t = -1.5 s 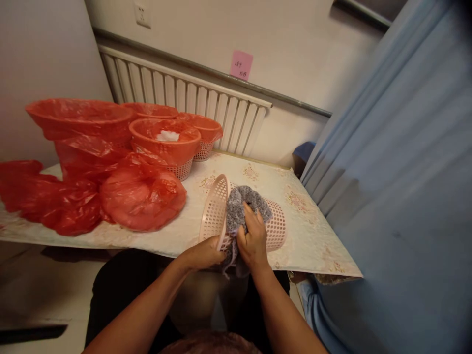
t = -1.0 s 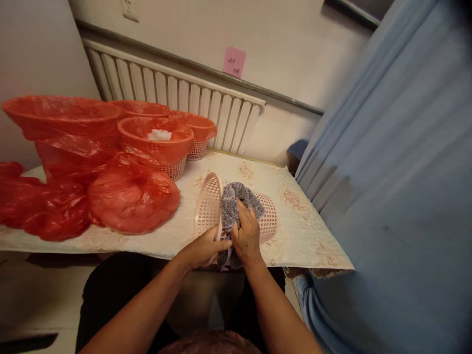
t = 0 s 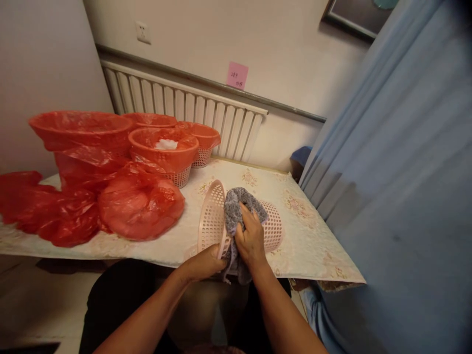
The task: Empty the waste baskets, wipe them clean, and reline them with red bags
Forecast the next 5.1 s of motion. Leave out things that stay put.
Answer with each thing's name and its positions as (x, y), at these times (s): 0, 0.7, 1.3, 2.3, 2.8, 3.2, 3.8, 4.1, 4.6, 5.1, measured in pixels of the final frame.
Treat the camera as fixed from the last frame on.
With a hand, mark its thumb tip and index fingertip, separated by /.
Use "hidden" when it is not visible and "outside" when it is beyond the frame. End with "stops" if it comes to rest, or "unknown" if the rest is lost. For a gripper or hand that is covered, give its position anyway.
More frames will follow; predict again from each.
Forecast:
gray cleaning cloth: (240, 213) (265, 226) (243, 217) (240, 213) (238, 212) (238, 210) (266, 225) (238, 212) (238, 212) (263, 226)
left hand: (227, 268)/(242, 254) (235, 267)/(249, 250) (231, 274)/(245, 265) (250, 255)/(255, 235) (228, 267)/(243, 255) (238, 256)/(243, 230) (240, 251)/(248, 229) (230, 262)/(243, 248) (237, 247)/(243, 226) (238, 248)/(246, 228)
right hand: (241, 224)/(235, 204) (272, 217)/(269, 207) (243, 240)/(240, 216) unknown

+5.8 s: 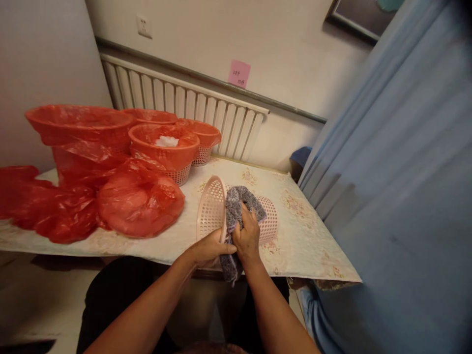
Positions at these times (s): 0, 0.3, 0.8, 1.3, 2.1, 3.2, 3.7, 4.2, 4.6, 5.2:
gray cleaning cloth: (240, 210) (259, 219) (243, 216) (239, 211) (243, 218) (263, 228) (240, 210) (251, 221) (263, 225) (237, 210)
left hand: (237, 254)/(243, 230) (241, 249)/(248, 229) (238, 255)/(246, 245) (238, 251)/(243, 234) (235, 257)/(242, 245) (242, 248)/(251, 228) (232, 272)/(244, 262) (242, 256)/(250, 234) (241, 255)/(250, 239) (234, 269)/(244, 252)
right hand: (240, 225)/(237, 203) (265, 214)/(263, 202) (243, 237)/(238, 216) (239, 225)/(235, 202) (243, 240)/(240, 219) (263, 238)/(264, 223) (242, 222)/(235, 201) (258, 215)/(255, 201) (262, 239)/(263, 222) (239, 223)/(234, 200)

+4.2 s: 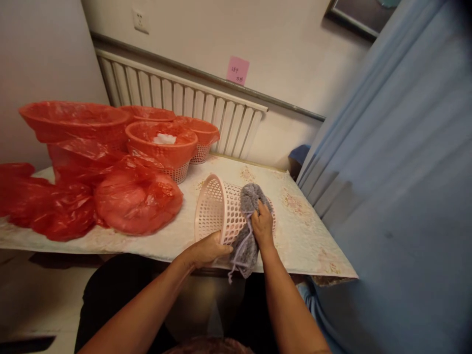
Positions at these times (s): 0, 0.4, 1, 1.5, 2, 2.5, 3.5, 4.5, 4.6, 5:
gray cleaning cloth: (249, 218) (261, 222) (235, 207) (263, 219) (241, 217) (236, 207) (240, 217) (265, 219) (267, 220) (237, 211)
left hand: (240, 252)/(248, 231) (238, 251)/(248, 235) (231, 265)/(241, 248) (240, 254)/(248, 231) (234, 255)/(242, 245) (234, 265)/(243, 248) (231, 258)/(240, 251) (238, 242)/(245, 229) (238, 241)/(246, 228) (228, 251)/(240, 239)
right hand: (256, 212)/(253, 198) (259, 236)/(261, 219) (237, 220)/(232, 197) (270, 213)/(269, 201) (240, 241)/(238, 219) (239, 225)/(233, 201) (240, 241)/(235, 219) (272, 218)/(272, 206) (271, 225)/(273, 212) (235, 233)/(231, 211)

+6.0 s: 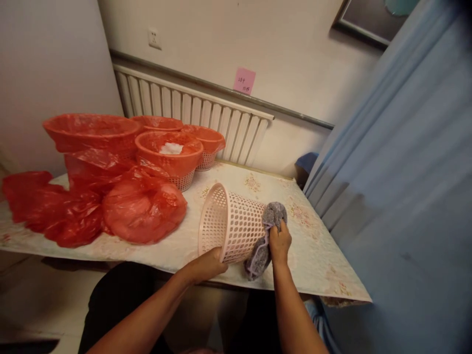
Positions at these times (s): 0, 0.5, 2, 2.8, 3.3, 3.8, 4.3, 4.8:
gray cleaning cloth: (245, 223) (250, 225) (278, 216) (252, 208) (275, 240) (274, 214) (274, 224) (260, 263)
left hand: (229, 270)/(245, 253) (252, 265)/(259, 257) (232, 224)/(233, 225) (218, 224)/(213, 227) (216, 228)/(208, 236) (211, 227)/(204, 233) (221, 230)/(211, 237) (216, 234)/(207, 243)

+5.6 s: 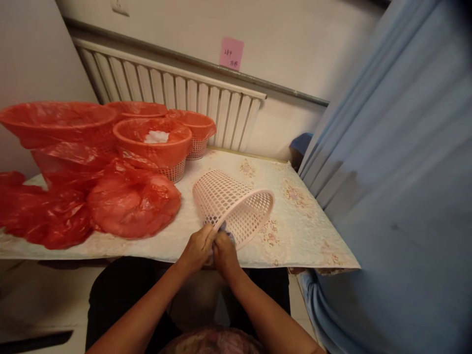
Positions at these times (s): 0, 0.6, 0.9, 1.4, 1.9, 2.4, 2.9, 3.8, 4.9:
gray cleaning cloth: (221, 232) (217, 254) (219, 242) (223, 241) (224, 240) (221, 246) (218, 243) hidden (215, 232)
right hand: (216, 242)/(209, 232) (218, 232)/(212, 222) (227, 222)/(228, 208) (210, 255)/(211, 235) (211, 252)/(213, 237) (209, 254)/(219, 228) (209, 254)/(212, 228) unknown

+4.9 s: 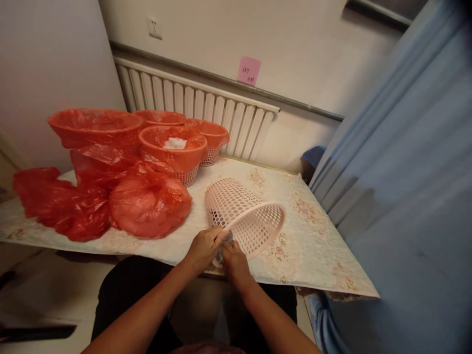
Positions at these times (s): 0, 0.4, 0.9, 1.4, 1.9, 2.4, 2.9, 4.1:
pink perforated waste basket: (243, 216) (244, 215) (242, 216) (247, 217) (248, 219) (247, 217) (249, 220) (255, 224)
gray cleaning cloth: (223, 239) (236, 238) (229, 241) (241, 236) (228, 242) (237, 240) (229, 240) (232, 243)
left hand: (227, 232)/(220, 245) (229, 242)/(224, 248) (220, 258)/(219, 260) (230, 241)/(227, 245) (231, 234)/(225, 245) (227, 254)/(222, 257) (220, 250)/(218, 254) (219, 253)/(219, 256)
right hand: (225, 255)/(216, 248) (242, 251)/(231, 241) (229, 250)/(222, 244) (245, 250)/(236, 246) (226, 247)/(221, 241) (243, 254)/(233, 247) (227, 250)/(222, 246) (237, 259)/(231, 258)

